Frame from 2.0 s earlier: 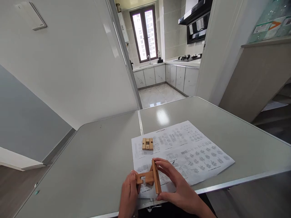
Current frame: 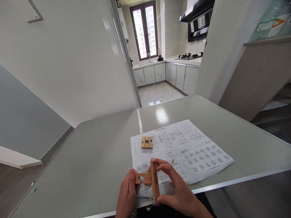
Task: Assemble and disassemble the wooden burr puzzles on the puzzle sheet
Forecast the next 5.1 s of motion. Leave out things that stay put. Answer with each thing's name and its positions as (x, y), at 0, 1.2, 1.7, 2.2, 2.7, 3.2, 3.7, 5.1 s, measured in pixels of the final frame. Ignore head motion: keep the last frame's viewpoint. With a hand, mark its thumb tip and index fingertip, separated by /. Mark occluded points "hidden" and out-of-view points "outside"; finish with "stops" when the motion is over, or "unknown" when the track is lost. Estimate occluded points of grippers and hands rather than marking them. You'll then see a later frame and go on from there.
flat wooden piece with side notch: (143, 179) (126, 180) (126, 180) (141, 184) (148, 183) (144, 180) (146, 181) (143, 179)
flat wooden piece with oval slot: (155, 180) (132, 184) (133, 183) (136, 185) (144, 184) (147, 182) stops
left hand: (134, 169)/(139, 183) (124, 175)/(126, 174) (125, 173)/(129, 178) (128, 175)/(133, 176) (136, 174)/(137, 187) (133, 173)/(134, 185) stops
right hand: (155, 203)/(157, 172) (134, 208)/(131, 172) (133, 210)/(132, 168) (139, 210)/(134, 176) (149, 203)/(144, 174) (153, 200)/(147, 172) (153, 200)/(146, 173) (154, 176)/(151, 171)

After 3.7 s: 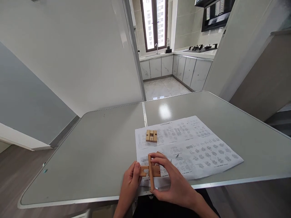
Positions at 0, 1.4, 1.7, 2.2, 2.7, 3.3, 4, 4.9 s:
flat wooden piece with side notch: (149, 171) (147, 169) (149, 170) (142, 162) (139, 161) stops
flat wooden piece with oval slot: (151, 173) (149, 171) (152, 171) (142, 162) (138, 158) (138, 158) (138, 157) (135, 157)
flat brown slotted wooden piece: (158, 160) (158, 160) (158, 160) (158, 160) (155, 164) (156, 165) (162, 163) (152, 163)
left hand: (140, 162)/(140, 175) (138, 161)/(139, 175) (143, 166)/(142, 181) (141, 163)/(144, 171) (135, 161)/(142, 168) (135, 160)/(141, 168) (135, 160)/(141, 168) (133, 159)/(139, 170)
right hand: (156, 189)/(151, 163) (158, 167)/(156, 163) (157, 162)/(155, 167) (158, 158)/(157, 156) (154, 173)/(153, 152) (158, 173)/(151, 155) (160, 163)/(160, 160) (151, 162)/(146, 164)

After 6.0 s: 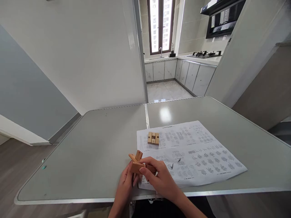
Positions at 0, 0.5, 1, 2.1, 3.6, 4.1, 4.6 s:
flat wooden piece with side notch: (137, 160) (136, 169) (144, 157) (185, 122) (188, 123) stops
flat wooden piece with oval slot: (133, 159) (137, 165) (145, 155) (187, 122) stops
flat brown slotted wooden piece: (143, 169) (137, 164) (145, 155) (187, 122) stops
left hand: (134, 164)/(138, 170) (134, 165)/(139, 175) (142, 167)/(147, 165) (145, 168)/(150, 165) (148, 152)/(150, 154) (143, 131)/(145, 133) (145, 135)/(147, 135)
right hand: (140, 168)/(136, 167) (145, 164)/(141, 162) (151, 157)/(149, 158) (189, 121)/(191, 124) (158, 143)/(156, 130) (150, 145)/(149, 134) (151, 146)/(150, 133)

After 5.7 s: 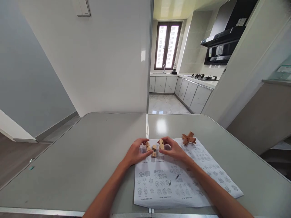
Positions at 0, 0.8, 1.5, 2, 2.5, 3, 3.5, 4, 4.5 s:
small pale notched wooden bar: (148, 147) (142, 140) (144, 139) (146, 141) (146, 139) (146, 141) (145, 144) (145, 144) (148, 143)
small pale notched wooden bar: (161, 145) (164, 140) (162, 145) (161, 144) (159, 145) (158, 146) (156, 148) (157, 146) (154, 151)
left hand: (152, 151)/(150, 141) (141, 135)/(146, 141) (143, 137)/(146, 143) (145, 138)/(147, 145) (145, 137)/(148, 142) (148, 143)/(148, 142) (146, 146)/(146, 144) (149, 144)/(148, 145) (150, 143)/(150, 149)
right hand: (159, 151)/(160, 143) (161, 145)/(160, 137) (159, 150)/(157, 137) (157, 150)/(158, 137) (157, 151)/(156, 138) (155, 152)/(153, 142) (155, 154)/(153, 147) (153, 154)/(154, 142) (152, 157)/(152, 141)

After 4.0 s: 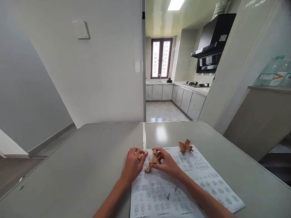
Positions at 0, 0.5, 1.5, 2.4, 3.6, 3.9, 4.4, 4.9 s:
small pale notched wooden bar: (142, 155) (145, 154) (138, 151) (147, 173) (154, 190) (156, 192) (156, 187) (158, 190)
small pale notched wooden bar: (148, 168) (148, 168) (156, 170) (173, 207) outside outside outside outside
small pale notched wooden bar: (155, 157) (152, 163) (144, 155) stops
left hand: (146, 155)/(145, 156) (148, 154)/(148, 161) (141, 151)/(142, 155) (152, 179)/(153, 177) (161, 202)/(160, 199) (163, 205)/(160, 203) (159, 200)/(158, 200) (155, 194)/(155, 199)
right hand: (151, 166)/(152, 152) (150, 168)/(149, 152) (154, 167)/(150, 165) (161, 179)/(160, 176) (162, 204)/(159, 198) (164, 204)/(160, 199) (165, 206)/(159, 203) (167, 209)/(162, 205)

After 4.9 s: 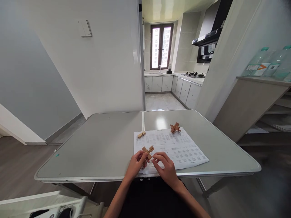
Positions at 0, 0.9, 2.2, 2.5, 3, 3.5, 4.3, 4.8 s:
small pale notched wooden bar: (150, 151) (143, 153) (147, 154) (147, 154) (146, 156) (146, 155) (148, 159) (149, 162)
small pale notched wooden bar: (146, 153) (147, 152) (149, 159) (149, 159) (148, 159) (147, 158) (150, 164) (151, 164)
small pale notched wooden bar: (141, 134) (145, 132) (155, 147) (155, 150) (149, 153) (148, 152) (149, 157) (150, 160)
left hand: (148, 153)/(148, 157) (143, 151)/(145, 152) (145, 152)/(148, 151) (145, 152)/(149, 150) (147, 154)/(147, 148) (153, 162)/(149, 147) (155, 167)/(151, 150) (155, 168)/(153, 153)
right hand: (155, 160)/(151, 158) (146, 134)/(145, 134) (158, 144)/(152, 144) (157, 146)/(155, 146) (153, 154)/(153, 148) (149, 157)/(151, 147) (152, 155)/(149, 154) (152, 155)/(152, 159)

